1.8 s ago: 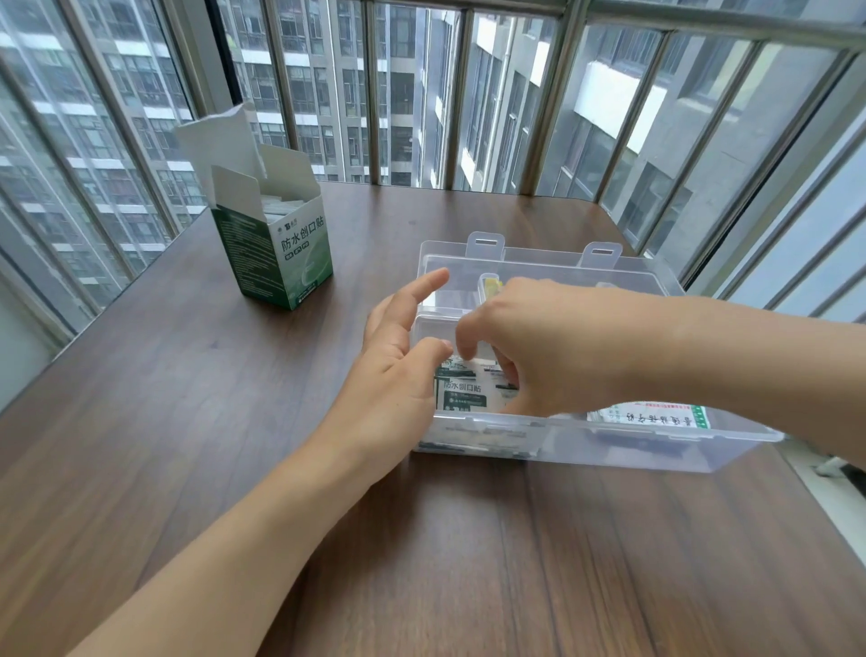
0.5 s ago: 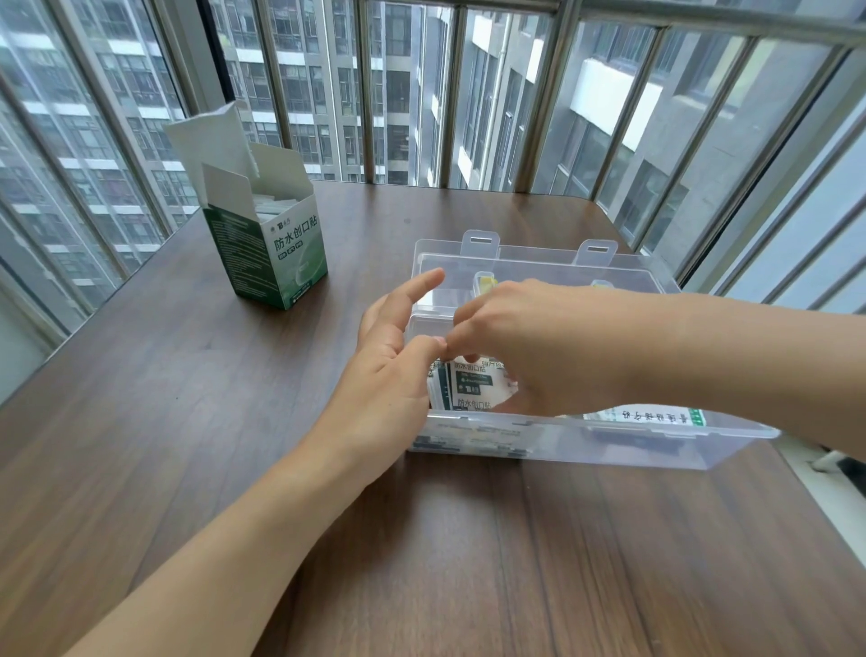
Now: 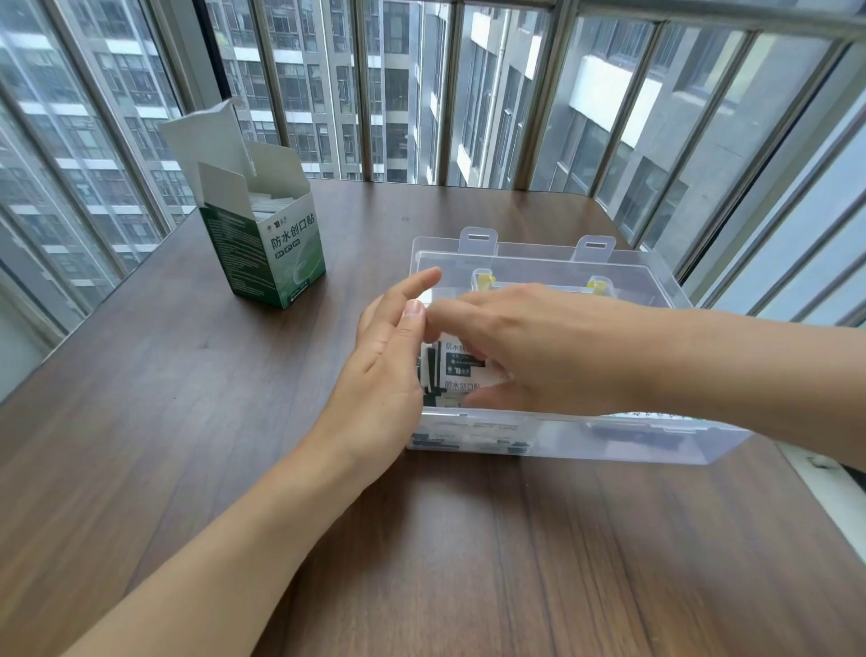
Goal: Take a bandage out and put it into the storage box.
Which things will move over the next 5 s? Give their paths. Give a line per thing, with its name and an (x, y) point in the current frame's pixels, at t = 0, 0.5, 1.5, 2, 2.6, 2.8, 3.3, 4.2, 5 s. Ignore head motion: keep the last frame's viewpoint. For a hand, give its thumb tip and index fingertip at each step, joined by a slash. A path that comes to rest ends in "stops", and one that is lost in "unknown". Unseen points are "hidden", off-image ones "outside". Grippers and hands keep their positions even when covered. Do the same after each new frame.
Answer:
loose pile of green and white bandages: (457, 375) (459, 378) (457, 374) (462, 371) (456, 381) (454, 378) (452, 378) (494, 384) (490, 386)
left hand: (411, 299)/(447, 263) (421, 297)/(454, 266) (419, 309)/(454, 279) (423, 308)/(454, 280) (422, 308)/(453, 280) (421, 310)/(451, 282) (420, 310)/(454, 282) (424, 308)/(458, 280) (445, 353)/(464, 362)
right hand: (457, 405)/(428, 340) (483, 358)/(493, 358) (459, 403)/(441, 368) (470, 409)/(464, 361) (462, 403)/(463, 366) (463, 386)/(466, 359) (460, 389)/(466, 357) (486, 364)/(498, 335) (524, 398)/(531, 386)

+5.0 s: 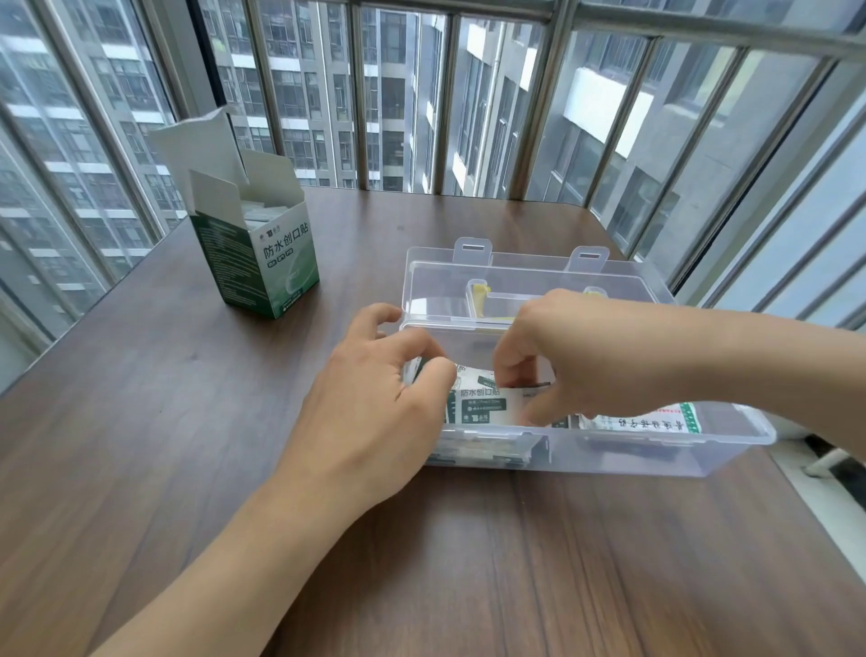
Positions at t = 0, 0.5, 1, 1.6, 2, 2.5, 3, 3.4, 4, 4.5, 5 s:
loose pile of green and white bandages: (484, 400) (477, 401) (478, 400) (468, 391) (465, 393) (458, 390) (458, 395) (454, 391) (449, 393) (449, 395) (476, 397)
left hand: (439, 367)/(458, 376) (431, 369)/(455, 373) (432, 388)/(454, 370) (433, 382)/(461, 360) (432, 385)/(459, 357) (418, 407)/(465, 348) (418, 410)/(471, 386) (422, 406)/(462, 372) (420, 411)/(459, 373) (419, 411)/(457, 374) (424, 403)/(462, 360)
right hand: (520, 412)/(526, 401) (472, 384)/(499, 392) (504, 382)/(485, 399) (510, 398)/(470, 414) (474, 420)/(470, 420) (471, 406)/(475, 409) (494, 405)/(481, 411) (473, 411)/(443, 401) (469, 396)/(455, 397) (470, 404)/(466, 404) (497, 375)/(542, 392)

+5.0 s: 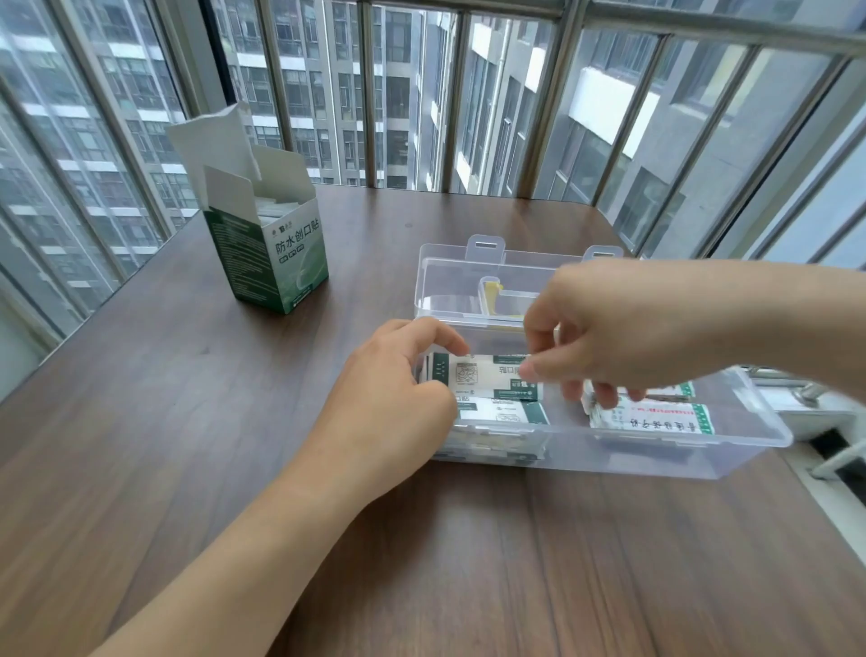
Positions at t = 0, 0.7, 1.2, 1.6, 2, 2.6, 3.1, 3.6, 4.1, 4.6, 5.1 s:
green and white bandage carton: (265, 238) (265, 238) (265, 238) (265, 238) (276, 224) (274, 235) (267, 237) (270, 234) (271, 232) (283, 229) (269, 234)
bunch of green and white bandages: hidden hidden hidden hidden hidden hidden hidden hidden (289, 218) (295, 176) (319, 157)
left hand: (436, 399)/(473, 356) (440, 402)/(484, 348) (464, 368)/(453, 291) (299, 241)/(119, 122) (300, 285)/(261, 219) (274, 291)/(265, 217) (288, 299)/(257, 218) (291, 287)/(266, 210) (286, 285)/(251, 217) (294, 282)/(256, 216) (293, 274)/(237, 217)
right hand: (509, 371)/(554, 388) (505, 377)/(473, 396) (478, 306)/(468, 326) (345, 178)/(310, 187) (288, 203)/(294, 194) (256, 252)/(272, 249) (285, 231)/(280, 226) (306, 231)/(306, 234) (312, 210)/(291, 213) (300, 152)/(289, 154) (337, 147)/(341, 138)

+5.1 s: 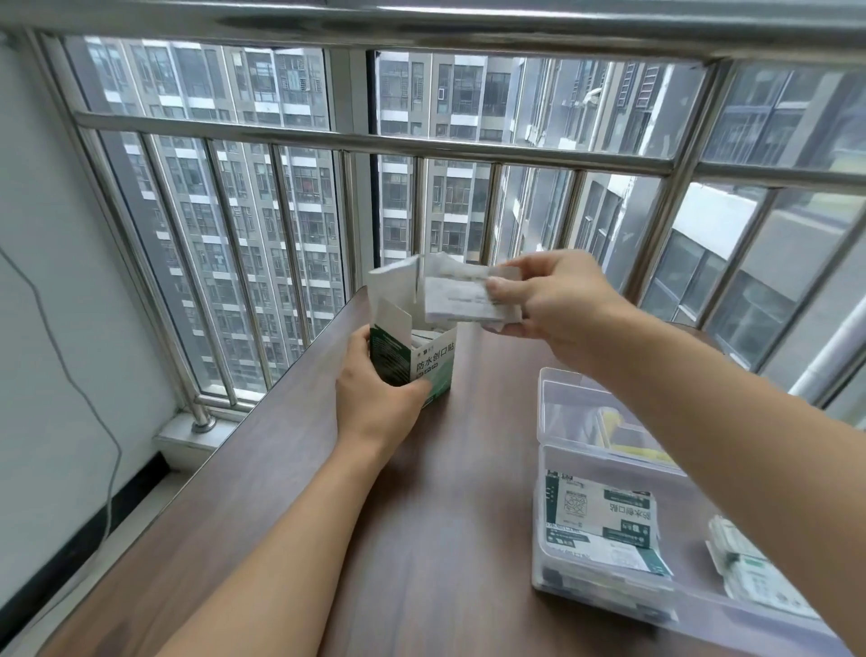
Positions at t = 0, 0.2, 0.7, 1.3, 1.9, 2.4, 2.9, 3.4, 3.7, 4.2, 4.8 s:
bunch of green and white bandages: (470, 297) (520, 317) (741, 305) (823, 502) (736, 439) (723, 460) (743, 464) (763, 475) (764, 474) (773, 486) (734, 464)
white bandage with red print: hidden hidden hidden outside outside (831, 531) (833, 556) (827, 566) (816, 578) (827, 580) (811, 574)
left hand: (427, 382)/(387, 329) (425, 374)/(368, 315) (856, 284)/(818, 342) outside (798, 474)/(826, 503) (744, 472)/(711, 525) (767, 504)/(724, 521) (774, 549)/(747, 539) (762, 551)/(744, 538) (763, 557)/(748, 536) (743, 539)/(726, 529)
right hand: (485, 291)/(488, 284) (537, 330)/(530, 322) (803, 344)/(799, 331) (842, 457)/(813, 400) outside (834, 530)/(846, 543) (844, 540)/(842, 542) (830, 542)/(846, 554) (832, 566)/(831, 553) (826, 602)/(814, 554) (810, 573)/(784, 532)

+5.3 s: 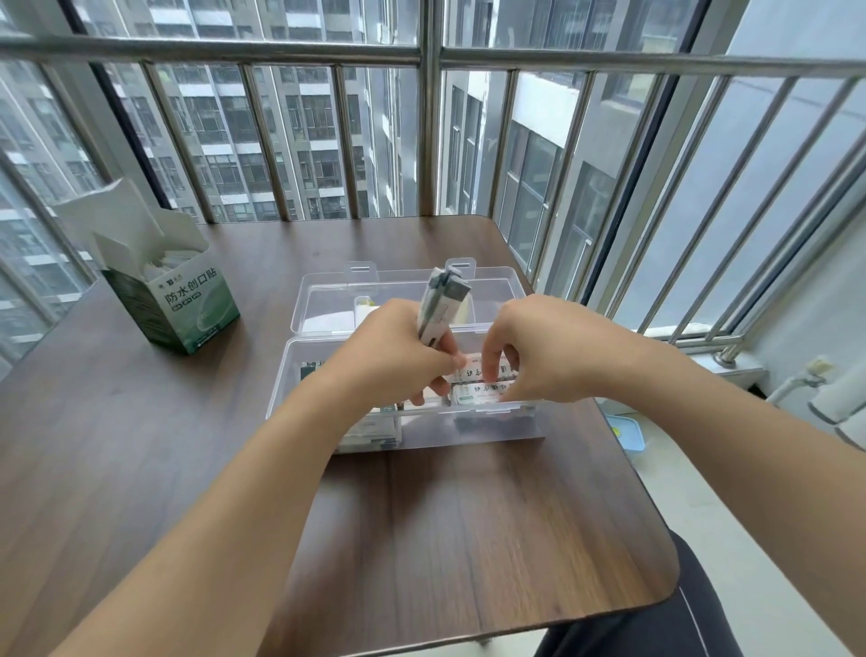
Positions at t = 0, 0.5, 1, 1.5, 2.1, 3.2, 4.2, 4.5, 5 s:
bunch of green and white bandages: (440, 310) (398, 301) (386, 286) (385, 286) (384, 289) (388, 300) (384, 300) (383, 309) (344, 302)
white bandage with red print: (483, 371) (451, 372) stops
left hand: (451, 366)/(451, 365) (401, 278)/(443, 302) (399, 284)/(413, 283) (407, 301)/(410, 286) (390, 285)/(403, 289) (367, 271)/(399, 301) (391, 292)/(408, 302) (413, 329)/(426, 323) (374, 329)/(373, 323)
right hand: (500, 391)/(487, 379) (375, 364)/(377, 241) (421, 287)/(424, 281) (423, 289)/(423, 280) (426, 289)/(417, 281) (421, 291)/(413, 292) (409, 293)/(407, 270) (384, 299)/(392, 264) (366, 309)/(303, 235)

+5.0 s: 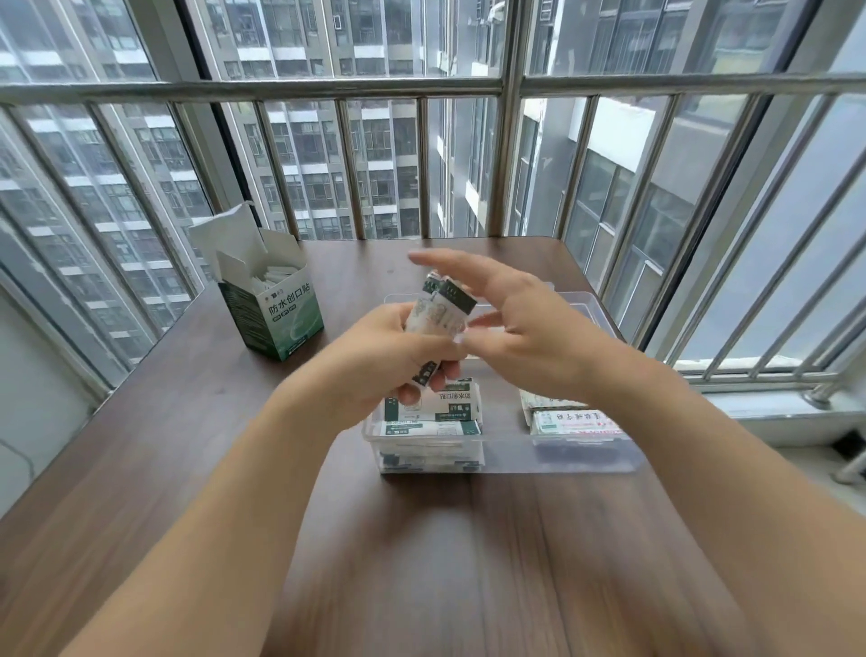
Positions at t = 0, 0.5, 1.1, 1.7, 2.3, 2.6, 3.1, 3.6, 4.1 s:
bunch of green and white bandages: (438, 321) (454, 360) (435, 394) (446, 422) (443, 417) (441, 414) (436, 398) (442, 418) (438, 424)
left hand: (466, 348)/(464, 343) (458, 390)/(457, 348) (449, 422)/(415, 376) (445, 383)/(412, 438) (401, 417)/(434, 426) (398, 414)/(431, 411) (399, 420)/(419, 403) (402, 421)/(426, 401) (401, 417)/(416, 400)
right hand: (461, 329)/(408, 257) (454, 380)/(434, 346) (441, 419)/(459, 388) (434, 411)/(450, 425) (429, 422)/(454, 435) (433, 425)/(446, 435) (432, 425)/(463, 429) (466, 383)/(451, 370) (448, 396)/(440, 398)

